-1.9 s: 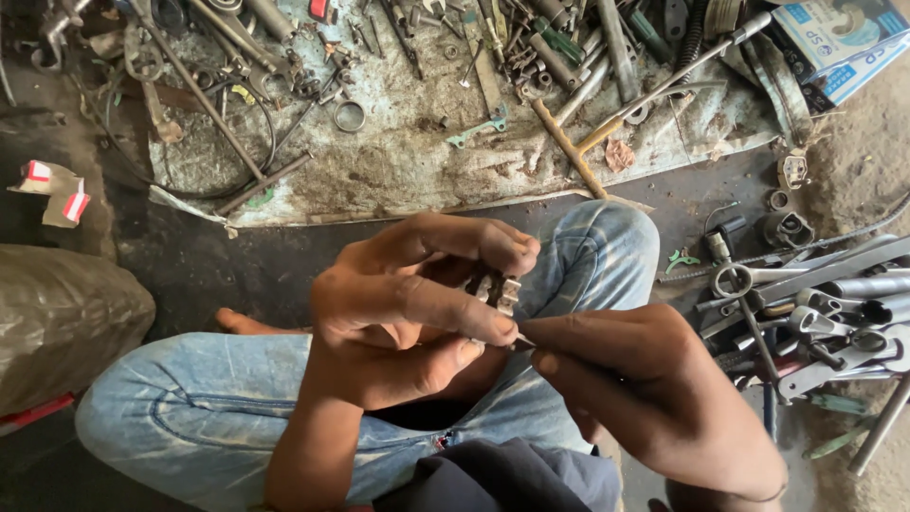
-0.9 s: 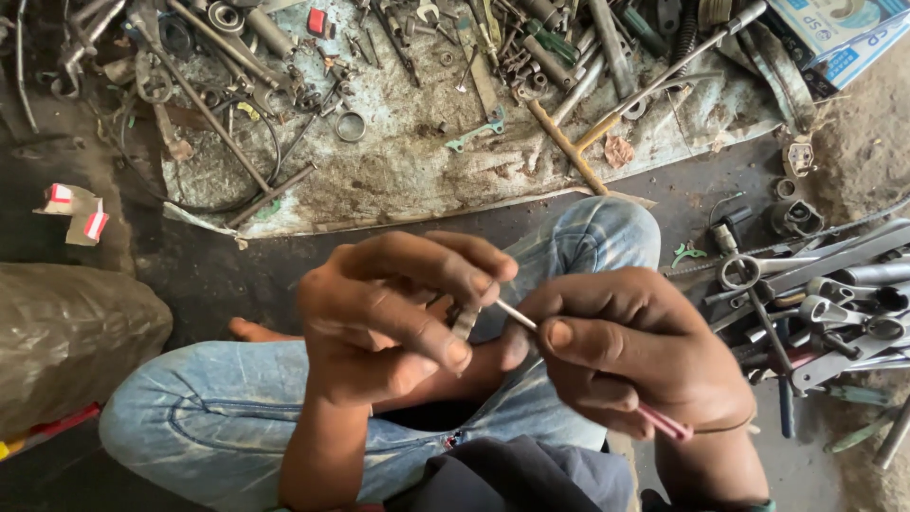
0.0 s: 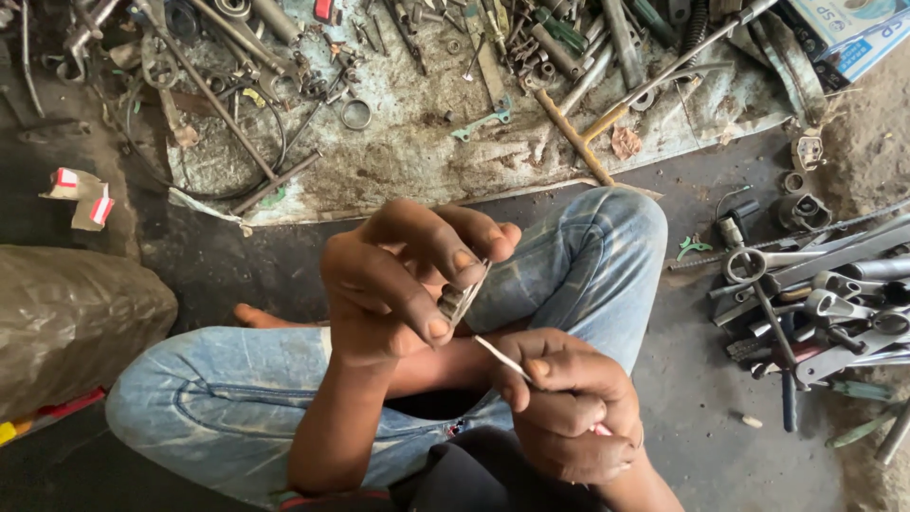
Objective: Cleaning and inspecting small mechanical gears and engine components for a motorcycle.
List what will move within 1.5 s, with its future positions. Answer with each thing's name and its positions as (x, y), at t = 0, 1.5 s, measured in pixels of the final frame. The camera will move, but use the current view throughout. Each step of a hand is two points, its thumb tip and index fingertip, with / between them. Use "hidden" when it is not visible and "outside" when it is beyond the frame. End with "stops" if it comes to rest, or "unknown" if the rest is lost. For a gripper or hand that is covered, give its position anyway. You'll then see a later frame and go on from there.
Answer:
small red-handled screwdriver: (526, 375) (541, 291)
small toothed metal gear: (459, 297) (477, 307)
left hand: (413, 340)/(432, 336) (471, 326)/(454, 342)
right hand: (544, 369)/(531, 400) (579, 299)/(564, 279)

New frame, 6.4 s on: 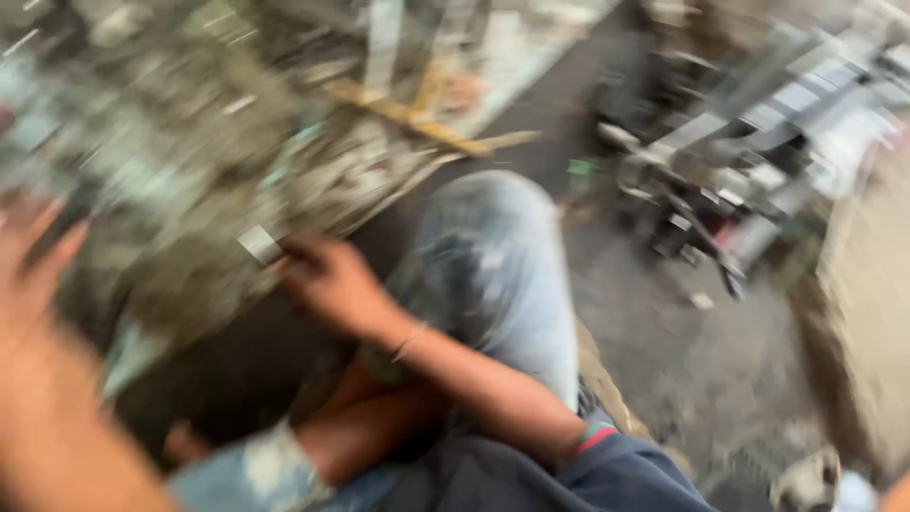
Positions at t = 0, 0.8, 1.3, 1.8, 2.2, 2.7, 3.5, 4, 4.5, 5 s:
small red-handled screwdriver: (279, 260) (339, 288) (350, 282) (345, 284) (354, 271) (378, 267) (364, 398) (326, 425) (374, 397) (349, 422)
small dark cylindrical bushing: hidden (248, 201) (248, 201) (248, 201) (256, 179) outside hidden outside hidden hidden
right hand: (282, 267)/(279, 260) (334, 298)/(321, 285) (344, 287)/(331, 273) (341, 287)/(327, 274) (348, 275)/(336, 267) (377, 275)/(372, 250) (389, 401)/(362, 406) (365, 428)/(310, 430) (396, 403)/(366, 412) (369, 413)/(368, 478)

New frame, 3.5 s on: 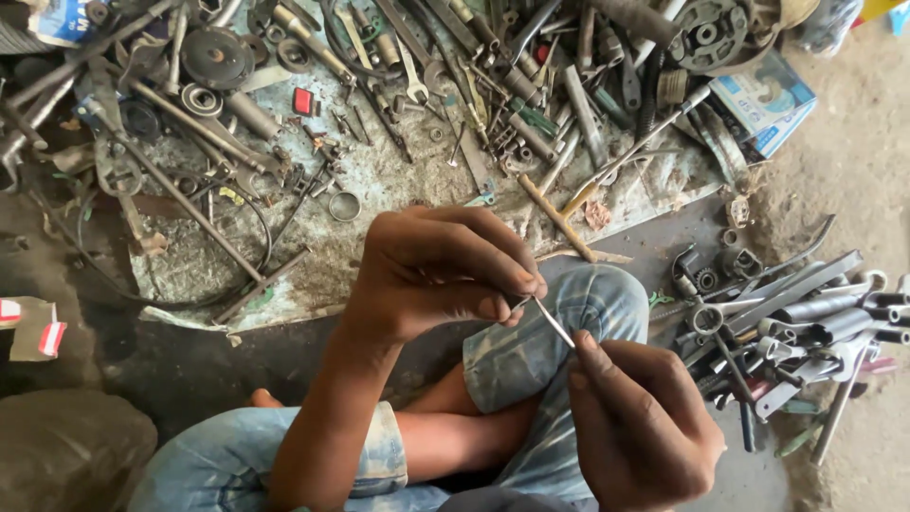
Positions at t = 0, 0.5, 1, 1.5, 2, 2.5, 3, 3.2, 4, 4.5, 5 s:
small red-handled screwdriver: (572, 344) (571, 345) (559, 354) (560, 359) (550, 338) (575, 347) (559, 343) (564, 340) (556, 356) (561, 338) (564, 334)
small dark cylindrical bushing: (520, 300) (525, 315) (518, 326) (517, 312) (524, 303) (498, 281) (497, 286) (504, 293) (502, 295) (509, 282) (501, 273)
left hand: (500, 309)/(512, 286) (520, 312)/(525, 299) (514, 311)/(518, 230) (514, 297)/(505, 222) (515, 290)/(503, 211) (496, 269)/(482, 191) (498, 272)/(483, 215) (507, 279)/(494, 219) (503, 279)/(487, 223) (502, 270)/(482, 216) (498, 259)/(472, 205)
right hand: (575, 356)/(591, 339) (583, 359)/(585, 334) (581, 357)/(546, 368) (573, 356)/(576, 397) (573, 347)/(528, 366) (602, 339)/(568, 339) (559, 363)/(558, 337) (559, 358)/(564, 336) (577, 396)/(557, 323) (590, 348)/(552, 330) (587, 358)/(573, 334)

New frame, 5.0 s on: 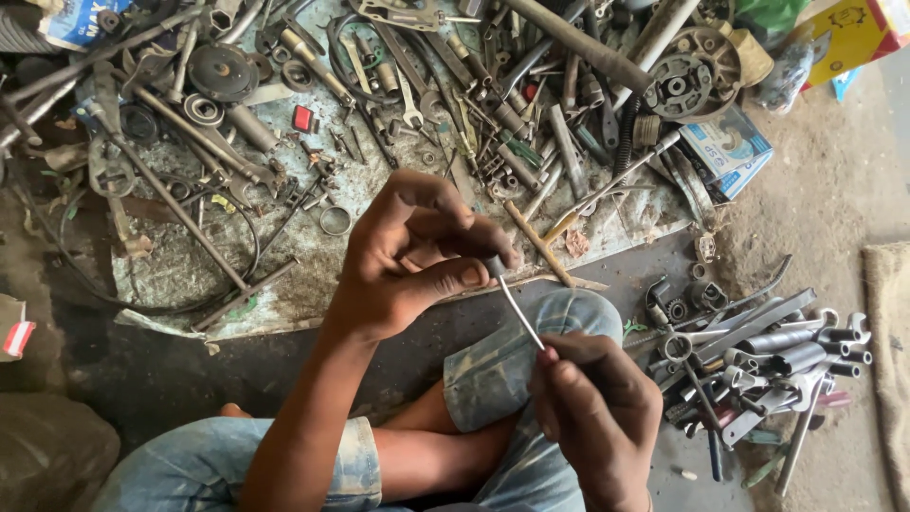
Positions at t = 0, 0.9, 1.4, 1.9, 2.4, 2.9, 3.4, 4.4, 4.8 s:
small red-handled screwdriver: (540, 346) (583, 327) (551, 323) (548, 324) (546, 314) (545, 321) (541, 319) (518, 182) (443, 188)
small dark cylindrical bushing: (493, 266) (508, 261) (512, 275) (510, 274) (509, 273) (506, 277) (509, 284) (358, 167) hidden
left hand: (482, 270)/(460, 218) (490, 272)/(464, 221) (493, 277)/(472, 224) (490, 281)/(473, 227) (496, 275)/(474, 229) (499, 276)/(475, 238) (495, 271)/(479, 245) (360, 184)/(336, 175) (253, 163)/(248, 162)
right hand: (562, 368)/(549, 346) (590, 358)/(585, 326) (553, 344)/(553, 314) (545, 353)/(556, 313) (546, 342)/(555, 304) (547, 352)/(552, 310) (544, 351)/(545, 307) (511, 216)/(514, 189) (442, 204)/(434, 189)

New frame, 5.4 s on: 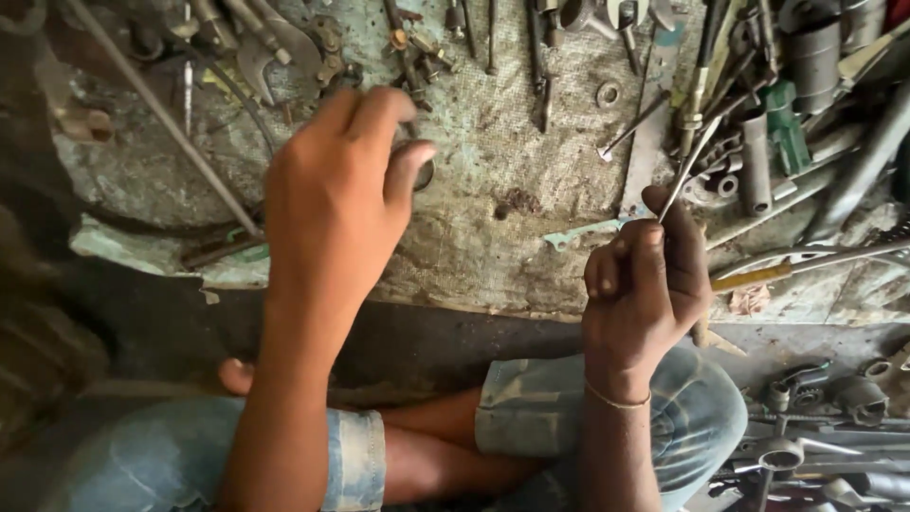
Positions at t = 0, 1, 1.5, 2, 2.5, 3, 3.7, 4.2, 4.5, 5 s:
small red-handled screwdriver: (665, 209) (649, 213) (698, 254) (852, 246) outside outside outside outside outside outside
silver metal ring sleeve: (417, 171) (535, 221) (673, 351) hidden hidden hidden hidden hidden hidden hidden
left hand: (446, 150)/(423, 137) (513, 223)/(530, 207) (554, 334)/(638, 333) unknown
right hand: (657, 228)/(658, 194) (641, 229)/(640, 202) (686, 271)/(682, 239) (843, 267)/(825, 222) outside outside outside outside outside outside

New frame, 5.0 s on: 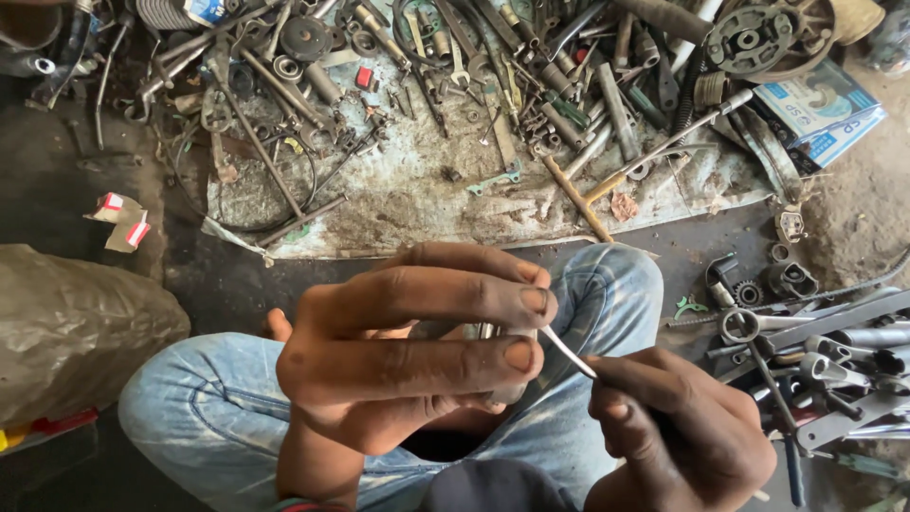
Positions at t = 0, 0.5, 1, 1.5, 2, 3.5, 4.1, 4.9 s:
small red-handled screwdriver: (589, 373) (588, 382) (590, 384) (585, 379) (578, 404) (588, 378) (563, 385) (553, 401)
silver metal ring sleeve: (498, 338) (494, 348) (490, 357) (494, 359) (492, 353) (500, 352) (492, 354) (491, 349)
left hand: (531, 393)/(524, 356) (522, 400)/(516, 370) (532, 409)/(528, 373) (526, 420)/(531, 381) (516, 406)/(519, 368) (526, 414)/(537, 371) (529, 401)/(522, 363) (517, 412)/(513, 373)
right hand: (609, 393)/(599, 357) (586, 402)/(600, 373) (588, 389)/(592, 384) (593, 387)/(590, 383) (583, 414)/(590, 387) (599, 384)/(603, 364) (567, 426)/(578, 370) (551, 441)/(569, 409)

